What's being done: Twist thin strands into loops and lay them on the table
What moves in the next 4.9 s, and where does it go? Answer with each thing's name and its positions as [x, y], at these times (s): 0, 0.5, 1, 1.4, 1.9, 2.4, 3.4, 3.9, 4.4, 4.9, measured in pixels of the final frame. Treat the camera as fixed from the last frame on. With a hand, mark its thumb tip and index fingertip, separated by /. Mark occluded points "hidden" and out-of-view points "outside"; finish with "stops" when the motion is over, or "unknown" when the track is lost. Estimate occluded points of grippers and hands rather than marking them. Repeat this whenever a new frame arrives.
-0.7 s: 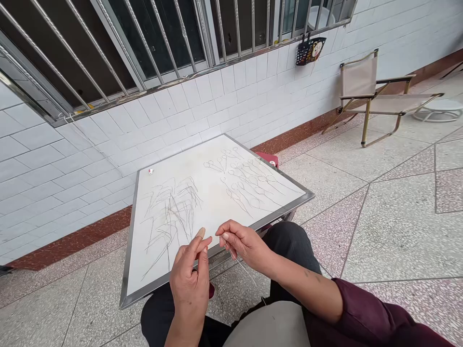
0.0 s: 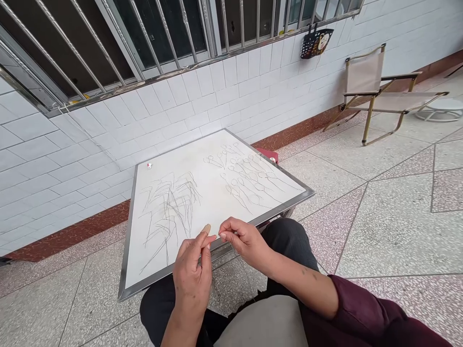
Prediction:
thin wire strand: [218, 239] [217, 239] [213, 242] [215, 241] [215, 244] [216, 246] [220, 238] [228, 234] stops
left hand: [207, 246]/[210, 227] [197, 250]/[197, 230] [191, 251]/[191, 229] [200, 251]/[205, 232] [200, 255]/[207, 235] [198, 258]/[205, 235] [207, 255]/[217, 233] [214, 251]/[222, 228] unknown
right hand: [221, 233]/[222, 239] [225, 230]/[225, 235] [223, 233]/[224, 238] [221, 233]/[223, 237] [221, 235]/[223, 240] [223, 234]/[224, 239] [223, 236]/[224, 241] [234, 225]/[229, 221] [241, 272]/[188, 241] [242, 218]/[230, 217]

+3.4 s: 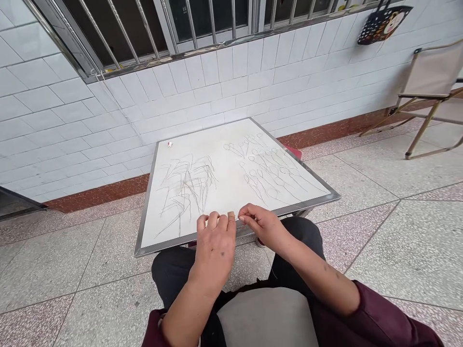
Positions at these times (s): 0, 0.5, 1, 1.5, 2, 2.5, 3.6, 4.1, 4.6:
thin wire strand: [238, 219] [246, 217] [248, 217] [250, 217] [234, 227] stops
right hand: [241, 217]/[240, 222] [255, 208]/[249, 204] [273, 246]/[215, 212] [267, 202]/[253, 200] [238, 226]/[235, 226] [238, 225]/[233, 226] [240, 231]/[238, 235] [235, 230]/[233, 232] [234, 229]/[234, 233]

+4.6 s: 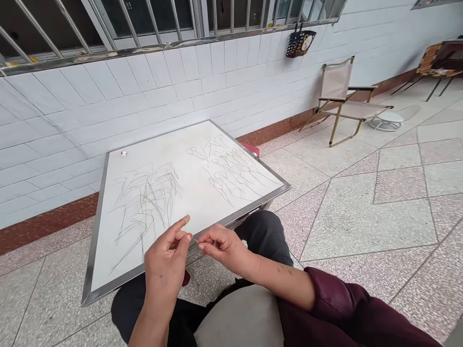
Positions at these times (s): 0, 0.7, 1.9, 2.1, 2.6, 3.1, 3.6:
thin wire strand: [195, 241] [190, 245] [185, 248] [183, 251] [177, 245] [181, 236] [179, 229]
left hand: [189, 233]/[187, 218] [174, 234]/[170, 220] [155, 234]/[149, 222] [145, 237]/[139, 224] [173, 237]/[169, 220] [154, 239]/[157, 226] [158, 238]/[162, 227]
right hand: [199, 246]/[199, 250] [203, 251]/[203, 256] [209, 261]/[208, 265] [219, 263]/[219, 268] [181, 246]/[176, 244] [190, 228]/[188, 226] [189, 223]/[187, 224]

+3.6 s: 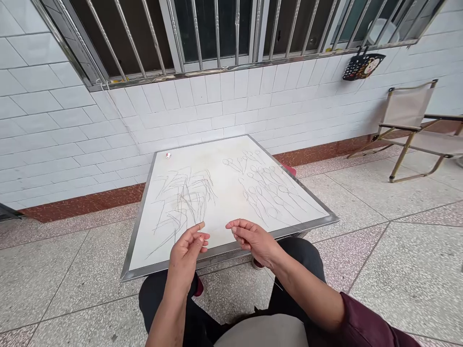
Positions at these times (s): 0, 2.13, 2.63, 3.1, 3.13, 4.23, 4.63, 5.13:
thin wire strand: [221, 232] [224, 216] [253, 204] [253, 199] [253, 199] [259, 206] stops
thin wire strand: hidden hidden hidden hidden hidden [243, 227] [245, 236] [248, 245]
right hand: [232, 229]/[227, 229] [228, 216]/[224, 217] [254, 207]/[254, 207] [256, 203]/[254, 205] [256, 202]/[255, 204] [244, 225]/[244, 225] [247, 233]/[241, 227] [253, 240]/[245, 236]

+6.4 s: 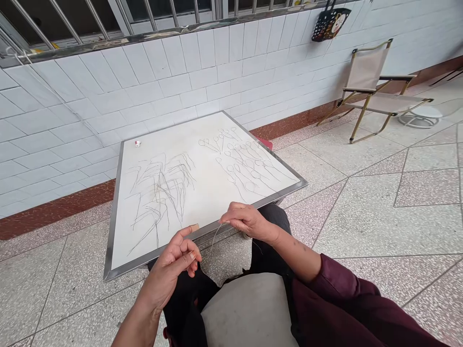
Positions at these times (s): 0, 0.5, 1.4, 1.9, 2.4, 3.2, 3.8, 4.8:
thin wire strand: [215, 236] [217, 241] [214, 244] [214, 246] [214, 239] [222, 226] [219, 227] [214, 225]
left hand: [197, 247]/[199, 226] [213, 251]/[213, 228] [214, 242]/[215, 224] [211, 246]/[213, 229] [206, 240]/[209, 218] [213, 234]/[215, 211] [219, 228]/[213, 206] [214, 220]/[208, 203]
right hand: [226, 222]/[217, 225] [227, 235]/[218, 236] [218, 245]/[211, 242] [223, 244]/[218, 245] [219, 240]/[215, 242] [227, 229]/[223, 229] [224, 232]/[221, 230] [222, 231]/[214, 230]

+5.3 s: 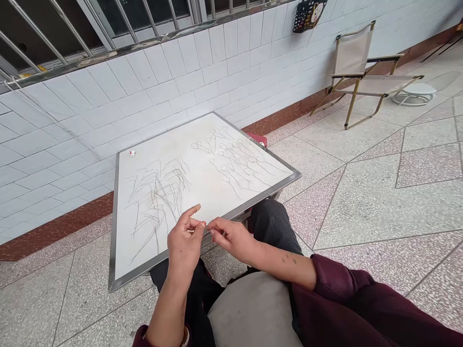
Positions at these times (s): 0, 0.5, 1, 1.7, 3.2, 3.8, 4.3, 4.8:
thin wire strand: [206, 227] [208, 226] [191, 242] [207, 241] [207, 243] [201, 246] [199, 246] [197, 244]
left hand: [205, 221]/[200, 207] [207, 218]/[201, 206] [169, 219]/[162, 208] [202, 243]/[195, 223] [201, 237]/[188, 220] [193, 236]/[181, 222] stops
right hand: [213, 234]/[207, 232] [215, 231]/[209, 231] [214, 234]/[208, 235] [214, 241]/[209, 243] [214, 246]/[209, 248] [211, 251]/[206, 254] [211, 253]/[208, 256] [207, 251]/[201, 250]

